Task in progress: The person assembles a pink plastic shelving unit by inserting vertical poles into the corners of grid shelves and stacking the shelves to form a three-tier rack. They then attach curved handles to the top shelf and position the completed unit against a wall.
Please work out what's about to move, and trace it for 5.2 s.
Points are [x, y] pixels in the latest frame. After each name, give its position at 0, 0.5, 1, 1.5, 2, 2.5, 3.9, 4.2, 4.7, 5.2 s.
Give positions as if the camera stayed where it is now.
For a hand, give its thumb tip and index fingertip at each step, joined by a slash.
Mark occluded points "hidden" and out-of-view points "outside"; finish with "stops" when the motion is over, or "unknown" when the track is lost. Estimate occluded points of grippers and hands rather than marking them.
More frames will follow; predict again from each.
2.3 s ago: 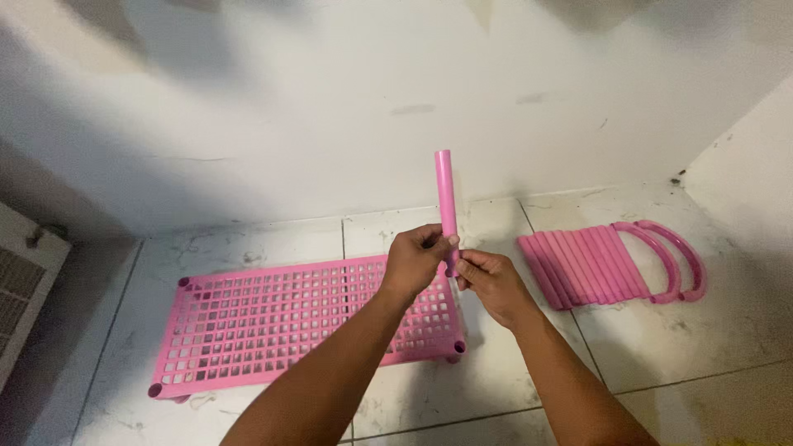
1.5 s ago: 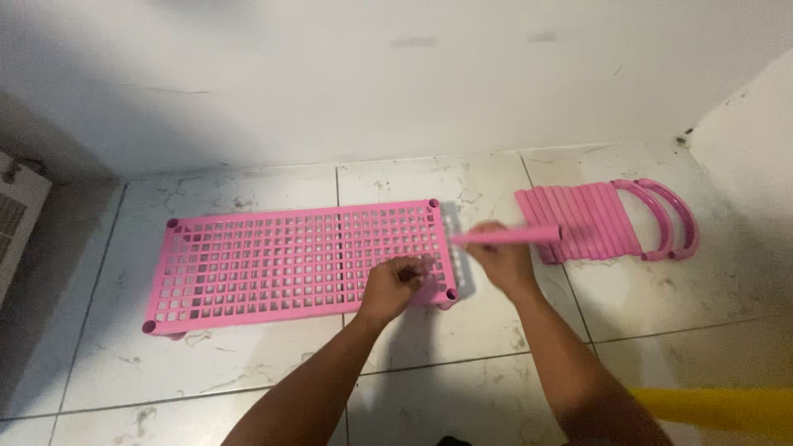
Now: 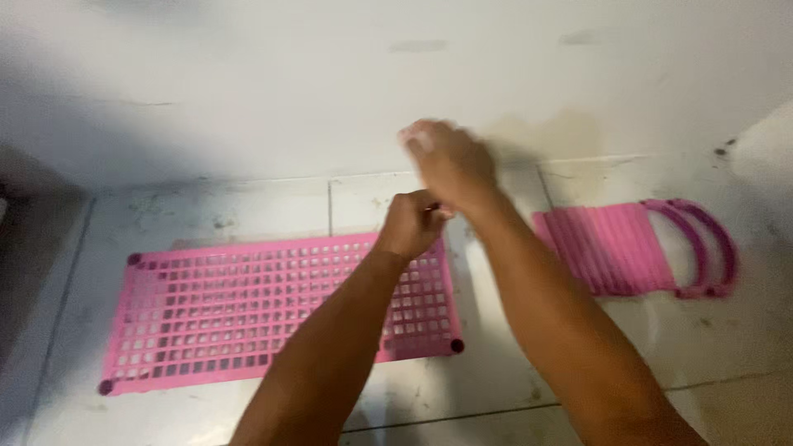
pink plastic pole: [439, 211] [437, 208] [454, 213] [444, 211] [455, 206] stops
pink plastic pole: [546, 238] [546, 238] [546, 238] [546, 238] [556, 250] [543, 324] [463, 331] [479, 337] stops
pink plastic pole: [560, 248] [560, 248] [560, 248] [560, 248] [560, 248] [560, 248] [560, 248] [560, 248] [559, 259] [465, 152]
left hand: [457, 208]/[446, 208] [445, 210]/[441, 202] [442, 277]/[425, 231] [435, 273]/[421, 228] [434, 272]/[430, 235] [403, 314]/[410, 296] [496, 351]/[486, 337] [495, 384]/[479, 379] [571, 420]/[576, 417] [485, 176]/[465, 147]
right hand: [410, 138]/[420, 136] [407, 150]/[425, 153] [414, 164]/[429, 158] [416, 140]/[417, 131] [563, 288]/[577, 277] [489, 337]/[489, 329] [449, 298]/[451, 281] [540, 274]/[548, 261] [565, 293]/[578, 291] [473, 242]/[453, 232]

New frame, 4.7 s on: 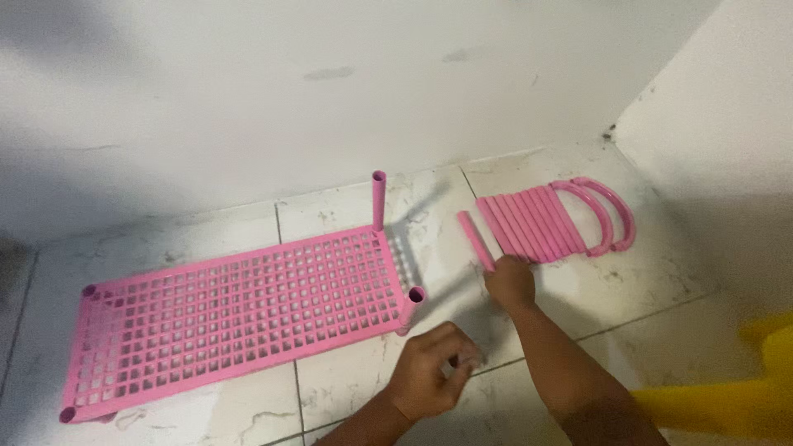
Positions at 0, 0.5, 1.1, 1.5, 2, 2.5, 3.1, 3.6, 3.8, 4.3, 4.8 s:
pink plastic pole: [477, 244] [346, 156] [15, 292] [47, 261] [46, 265] [33, 286] stops
pink plastic pole: [494, 228] hidden hidden hidden hidden hidden hidden [487, 242] [484, 241] [425, 150] [54, 283]
left hand: [475, 362]/[477, 357] [350, 170]/[338, 151] [15, 321]/[10, 292] [39, 289]/[46, 269] [36, 279]/[45, 271] [52, 279]/[55, 282] [193, 286]/[187, 281] [473, 234]/[472, 229] [463, 226]/[461, 218] [434, 175]/[417, 167] [39, 349]/[53, 322]
right hand: [485, 272]/[496, 268] [367, 227]/[353, 223] [4, 284]/[13, 271] [30, 249]/[45, 241] outside outside [328, 170]/[343, 155] [503, 272]/[508, 263] [494, 274]/[505, 272] [440, 211]/[431, 213] [30, 293]/[18, 247]

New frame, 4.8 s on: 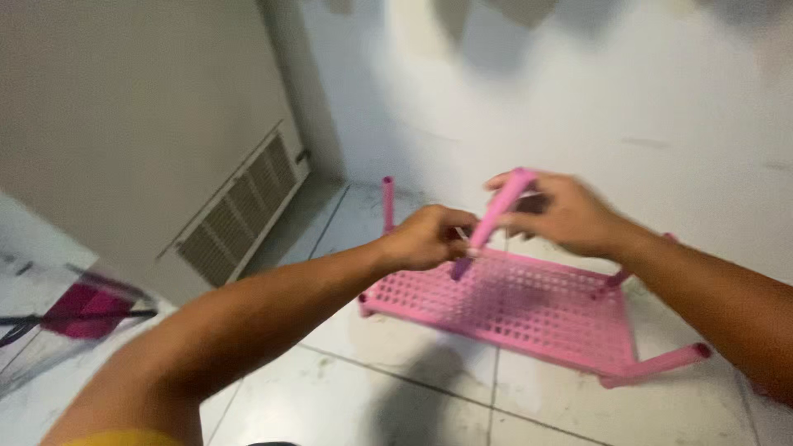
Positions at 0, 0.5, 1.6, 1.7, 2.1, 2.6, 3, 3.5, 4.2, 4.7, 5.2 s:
pink plastic pole: [491, 223] [390, 274] [369, 283] [369, 286] [360, 283] hidden hidden hidden hidden hidden hidden
left hand: [476, 254]/[480, 244] [360, 303]/[358, 287] [366, 294]/[363, 283] [364, 294]/[363, 286] [366, 293]/[359, 274] [625, 279]/[634, 251] outside unknown
right hand: [509, 224]/[499, 196] [381, 268]/[386, 271] [298, 199]/[319, 176] [307, 207]/[326, 184] [380, 263]/[390, 235] outside outside unknown

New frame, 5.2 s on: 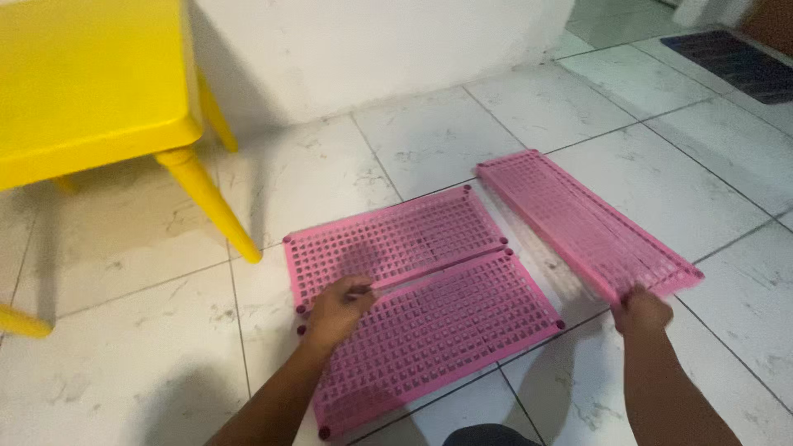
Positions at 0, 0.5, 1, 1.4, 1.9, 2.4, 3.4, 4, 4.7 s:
pink plastic grid shelf: [586, 225] [551, 237] [498, 228] [498, 228] [498, 228] hidden hidden hidden hidden
pink plastic grid shelf: [396, 245] [396, 245] [396, 245] [353, 222] [213, 272] outside hidden outside outside
left hand: [370, 298]/[365, 287] [291, 330]/[268, 321] [293, 342]/[261, 307] [264, 287]/[265, 281] [179, 278]/[170, 256] outside unknown
right hand: [637, 283]/[638, 290] [525, 248]/[541, 244] [459, 242]/[482, 219] [474, 209]/[488, 202] [442, 177]/[444, 158] unknown

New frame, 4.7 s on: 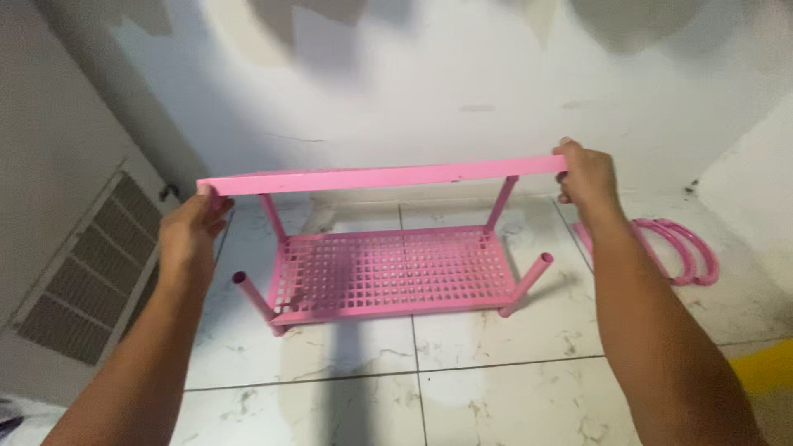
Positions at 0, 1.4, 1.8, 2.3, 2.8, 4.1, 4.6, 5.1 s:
pink plastic grid shelf: [387, 176] [408, 212] [406, 195] [413, 219] [409, 213] [409, 217] [413, 219] [419, 211]
left hand: [202, 189]/[221, 192] [248, 249]/[261, 240] [252, 224]/[257, 217] [274, 233]/[238, 218] [264, 255]/[272, 262] [515, 277]/[534, 248] [516, 270]/[539, 248] [512, 266]/[534, 243]
right hand: [564, 141]/[550, 159] [540, 219]/[545, 198] [571, 202]/[556, 203] [561, 200]/[559, 198] [572, 240]/[560, 242] [566, 268]/[566, 258] [569, 268]/[567, 259] [586, 213]/[598, 181]

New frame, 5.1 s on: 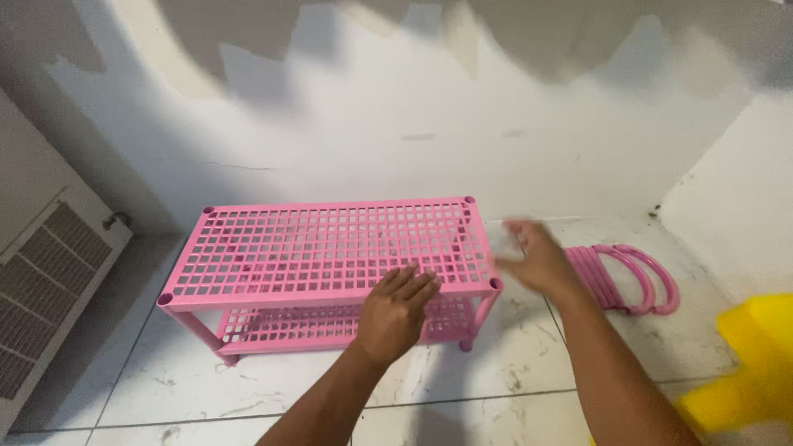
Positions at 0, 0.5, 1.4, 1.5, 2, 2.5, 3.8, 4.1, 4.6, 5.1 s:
pink plastic pole: hidden hidden hidden hidden hidden hidden [539, 269] [525, 240] [481, 152] [465, 159]
pink plastic grid shelf: [335, 249] [335, 252] [335, 258] [329, 266] [364, 253] [327, 243] [313, 254] stops
left hand: [415, 305]/[435, 281] [412, 302]/[431, 276] [185, 318]/[164, 305] [197, 320]/[185, 305] [194, 323]/[186, 308] [202, 319]/[195, 307] [459, 363]/[464, 347] [468, 339]/[477, 327] [410, 194]/[418, 189] [473, 160]/[460, 150]
right hand: [495, 250]/[508, 219] [446, 163]/[455, 144] [197, 252]/[210, 207] [131, 247]/[146, 199] [162, 189]/[188, 157] [254, 313]/[250, 256] [543, 297]/[556, 296] [513, 263]/[517, 272] [461, 186]/[467, 182] [467, 189]/[468, 188]

